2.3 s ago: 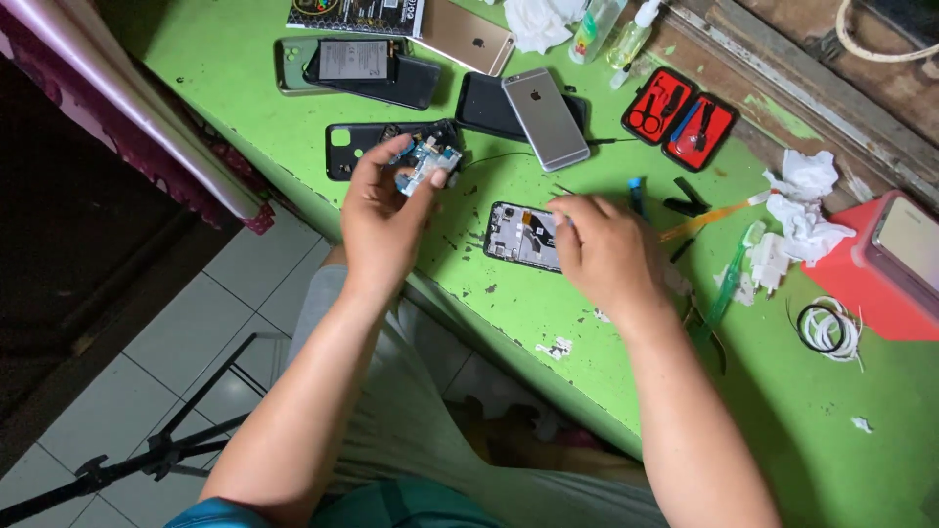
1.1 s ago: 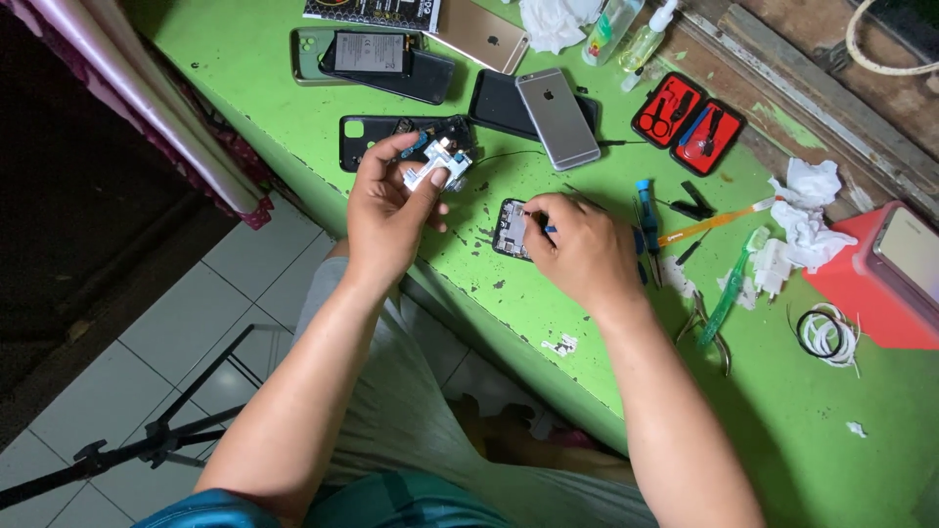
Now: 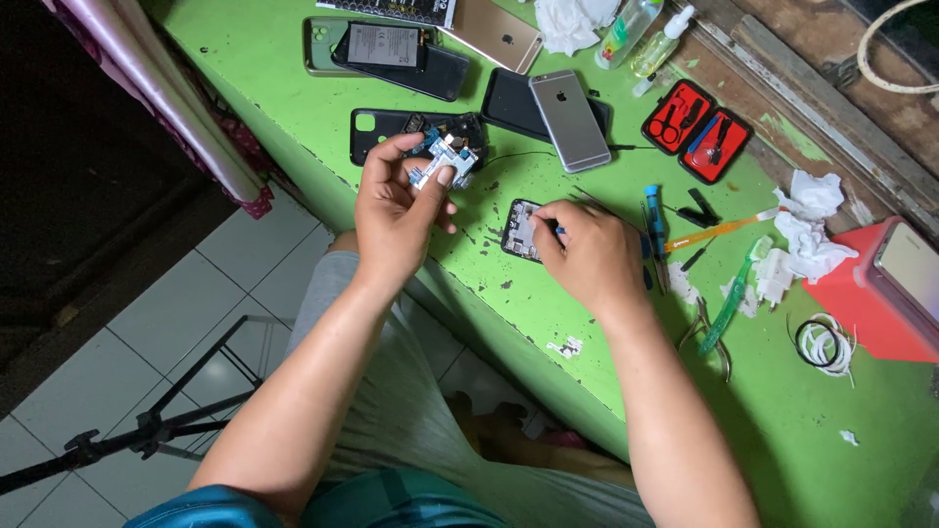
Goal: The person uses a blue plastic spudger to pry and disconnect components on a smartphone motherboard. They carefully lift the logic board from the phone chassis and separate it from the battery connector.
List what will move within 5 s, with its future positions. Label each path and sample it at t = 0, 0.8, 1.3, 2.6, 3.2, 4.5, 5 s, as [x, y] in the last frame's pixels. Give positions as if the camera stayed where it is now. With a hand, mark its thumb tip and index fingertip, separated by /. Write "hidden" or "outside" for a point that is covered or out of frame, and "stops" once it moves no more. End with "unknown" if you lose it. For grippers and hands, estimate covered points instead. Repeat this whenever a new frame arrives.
smartphone logic board: [445, 158] [452, 215] [468, 276] [464, 247] [541, 217] [555, 236] [558, 236]
blue plastic spudger: [559, 230] [550, 231] [519, 196] [543, 143] [628, 229] [589, 252] [591, 251]
left hand: [441, 175]/[415, 139] [459, 224]/[439, 194] [472, 281]/[449, 267] [468, 261]/[452, 206] [541, 226]/[538, 209] [559, 249]/[548, 236] [562, 250]/[551, 235]
right hand: [537, 222]/[541, 219] [531, 228]/[536, 218] [496, 192]/[497, 182] [556, 102]/[523, 81] [629, 236]/[624, 228] [578, 244]/[591, 251] [584, 241]/[596, 248]

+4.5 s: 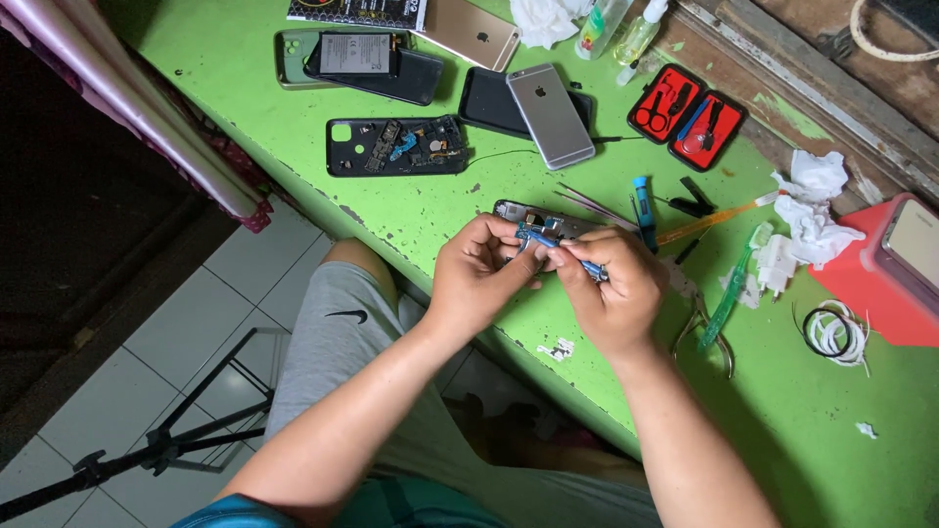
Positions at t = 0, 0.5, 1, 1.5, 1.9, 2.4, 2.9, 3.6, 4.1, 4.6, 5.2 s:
blue plastic spudger: [566, 254] [569, 253] [570, 254] [570, 255] [576, 252] [561, 250] [574, 249] [554, 238] [615, 210] [605, 251] [594, 312]
left hand: [538, 252]/[527, 239] [541, 252]/[530, 237] [524, 239]/[538, 230] [530, 254]/[529, 217] [530, 257]/[535, 219] [522, 247]/[523, 210] [527, 249]/[530, 213] [518, 234]/[522, 204] [514, 228]/[523, 192] [530, 238]/[536, 203] [519, 232]/[532, 206]
right hand: [554, 246]/[568, 252] [560, 243]/[574, 249] [562, 244]/[577, 252] [564, 247]/[579, 256] [568, 244]/[580, 253] [556, 241]/[570, 255] [568, 241]/[583, 253] [545, 234]/[559, 244] [613, 212]/[593, 192] [572, 239]/[564, 219] [577, 246]/[574, 263]

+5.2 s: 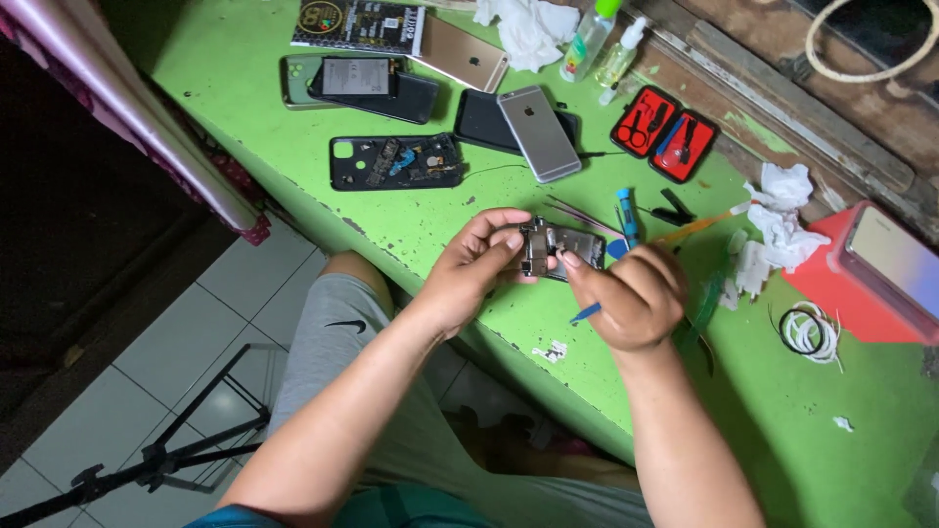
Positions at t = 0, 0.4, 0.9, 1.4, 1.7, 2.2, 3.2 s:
smartphone logic board: [536, 246] [439, 261] [427, 267] [427, 267] [419, 261] [504, 246] [484, 187]
blue plastic spudger: [588, 311] [542, 243] [358, 145] [362, 146] [433, 115] [654, 234] hidden
opened phone chassis: [565, 249] [565, 249] [565, 249] [565, 249] [565, 249] [565, 249] [528, 239]
left hand: [517, 239]/[527, 216] [417, 265]/[429, 236] [415, 273]/[423, 243] [412, 271]/[421, 244] [402, 269]/[407, 227] [479, 243]/[498, 213] [455, 172]/[476, 144]
right hand: [571, 251]/[569, 266] [510, 206]/[504, 211] [364, 137]/[354, 142] [361, 149]/[357, 146] [395, 123]/[410, 109] [647, 243]/[653, 229] [576, 280]/[586, 227]

